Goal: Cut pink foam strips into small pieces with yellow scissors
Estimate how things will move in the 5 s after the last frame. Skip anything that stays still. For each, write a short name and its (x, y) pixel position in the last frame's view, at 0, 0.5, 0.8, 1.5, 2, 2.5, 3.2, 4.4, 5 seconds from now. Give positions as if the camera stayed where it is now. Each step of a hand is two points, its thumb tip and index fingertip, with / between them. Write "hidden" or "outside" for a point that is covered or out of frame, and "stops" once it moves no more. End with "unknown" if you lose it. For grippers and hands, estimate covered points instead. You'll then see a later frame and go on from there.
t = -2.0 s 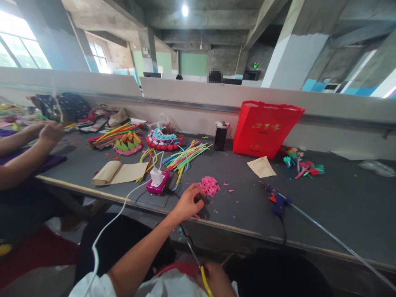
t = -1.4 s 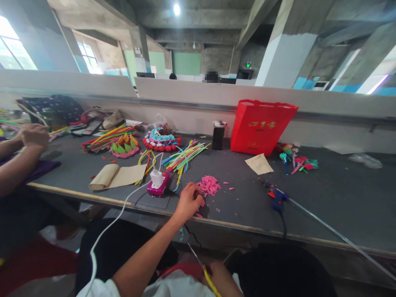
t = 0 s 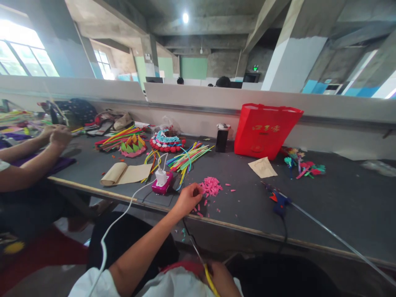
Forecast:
yellow-handled scissors: (202, 261) (203, 261) (202, 261) (226, 245) (221, 238) (219, 239) (219, 242) (221, 242) (224, 241)
small pink foam piece: hidden hidden (205, 197) (207, 195) (214, 210) (210, 204) (211, 206) (214, 211) (218, 220)
left hand: (201, 195)/(203, 193) (206, 198)/(206, 198) (206, 196)/(207, 197) (205, 199)/(205, 198) (214, 214)/(213, 215) (212, 210)/(209, 210) (213, 213)/(210, 213) (216, 217)/(213, 218) (220, 226)/(216, 226)
right hand: (203, 276)/(199, 270) (203, 274)/(200, 269) (204, 274)/(199, 269) (213, 250)/(214, 239) (212, 243)/(214, 232) (211, 245)/(211, 234) (211, 247)/(213, 240) (212, 246)/(213, 237) (213, 243)/(211, 239)

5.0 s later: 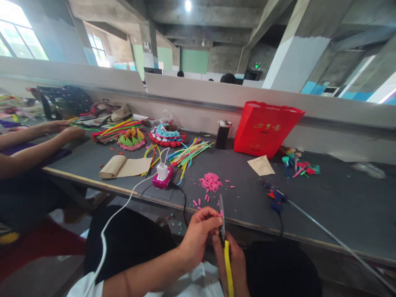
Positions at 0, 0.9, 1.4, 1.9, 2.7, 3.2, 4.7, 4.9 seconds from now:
yellow-handled scissors: (224, 234) (224, 234) (225, 235) (224, 234) (228, 236) (228, 220) (232, 213) (225, 216)
small pink foam piece: (221, 214) (221, 212) (221, 214) (222, 214) (217, 211) (215, 219) (212, 196) (211, 190)
left hand: (223, 220)/(218, 220) (222, 218)/(217, 218) (223, 219)/(218, 220) (223, 221)/(219, 221) (215, 218)/(212, 219) (211, 223)/(210, 225) (213, 200)/(212, 203) (211, 190)/(209, 192)
right hand: (214, 236)/(211, 232) (216, 237)/(212, 235) (218, 237)/(213, 230) (217, 237)/(214, 228) (217, 239)/(215, 237) (217, 222)/(214, 223) (223, 213)/(219, 211) (216, 217)/(215, 212)

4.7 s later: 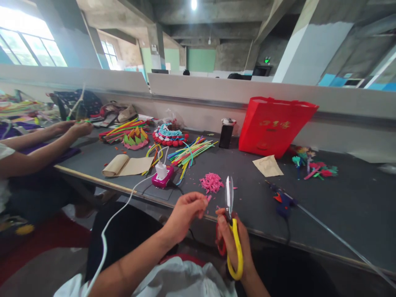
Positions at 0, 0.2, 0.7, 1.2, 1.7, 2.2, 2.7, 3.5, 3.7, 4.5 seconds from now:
yellow-handled scissors: (230, 218) (223, 221) (216, 222) (217, 222) (218, 222) (219, 221) (216, 223) (214, 225) stops
left hand: (208, 203)/(208, 206) (207, 192)/(205, 194) (214, 198)/(211, 200) (215, 200)/(214, 203) (216, 202)/(215, 205) (217, 202)/(216, 207) (213, 204)/(212, 206) (211, 199)/(208, 201) stops
right hand: (219, 217)/(217, 214) (212, 221)/(212, 214) (207, 225)/(210, 218) (209, 224)/(212, 217) (210, 223)/(211, 218) (211, 222)/(212, 217) (207, 223)/(211, 218) (206, 225)/(209, 220) (207, 226)/(209, 222) (205, 227)/(206, 220)

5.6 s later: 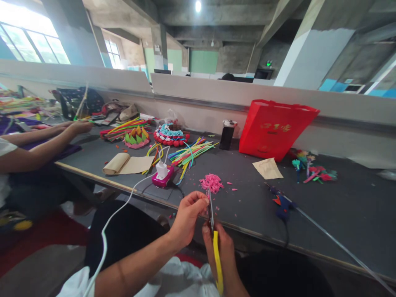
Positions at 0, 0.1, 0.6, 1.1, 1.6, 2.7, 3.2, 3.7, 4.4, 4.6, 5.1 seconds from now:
yellow-handled scissors: (213, 226) (213, 226) (211, 227) (203, 230) (212, 252) (211, 261) (211, 259) (221, 277) (219, 262) (218, 261) (218, 266)
small pink foam piece: (209, 196) (208, 197) (204, 196) (196, 197) (204, 191) hidden hidden hidden hidden hidden hidden
small pink foam piece: hidden hidden hidden hidden hidden hidden hidden (202, 211) (203, 225) (202, 229) (200, 235)
left hand: (210, 201)/(207, 204) (210, 201)/(207, 204) (204, 199)/(201, 204) (196, 202)/(195, 204) (204, 192)/(203, 194) (191, 241)/(199, 241) (198, 213)/(199, 216) (200, 221)/(201, 219) (204, 234)/(205, 232) (203, 237)/(203, 237) (204, 240)/(202, 244)
right hand: (206, 225)/(203, 221) (206, 225)/(202, 222) (202, 226)/(199, 222) (194, 232)/(193, 227) (201, 255)/(203, 256) (207, 268)/(206, 277) (207, 270)/(207, 277) (212, 286)/(211, 271) (210, 269)/(214, 249) (211, 269)/(215, 250) (216, 274)/(216, 255)

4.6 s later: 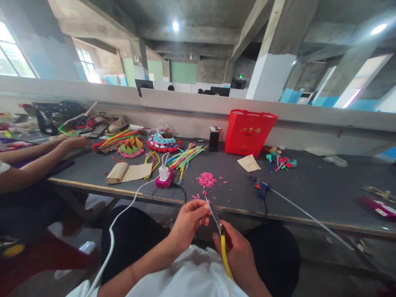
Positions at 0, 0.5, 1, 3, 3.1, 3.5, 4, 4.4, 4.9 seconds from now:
yellow-handled scissors: (220, 229) (221, 233) (221, 235) hidden hidden hidden hidden (213, 185) (214, 190)
small pink foam piece: (208, 203) (207, 207) (207, 209) hidden hidden hidden (202, 162) (202, 165) (202, 167)

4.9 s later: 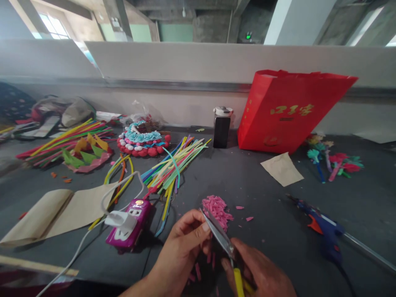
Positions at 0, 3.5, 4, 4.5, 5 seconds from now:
yellow-handled scissors: (232, 255) hidden hidden (248, 254) (246, 257)
small pink foam piece: (206, 219) (210, 228) (236, 271) (237, 265) (236, 272)
left hand: (211, 225)/(207, 229) (213, 231)/(209, 236) (233, 276)/(245, 284) (233, 282)/(250, 277) (239, 279)/(243, 278)

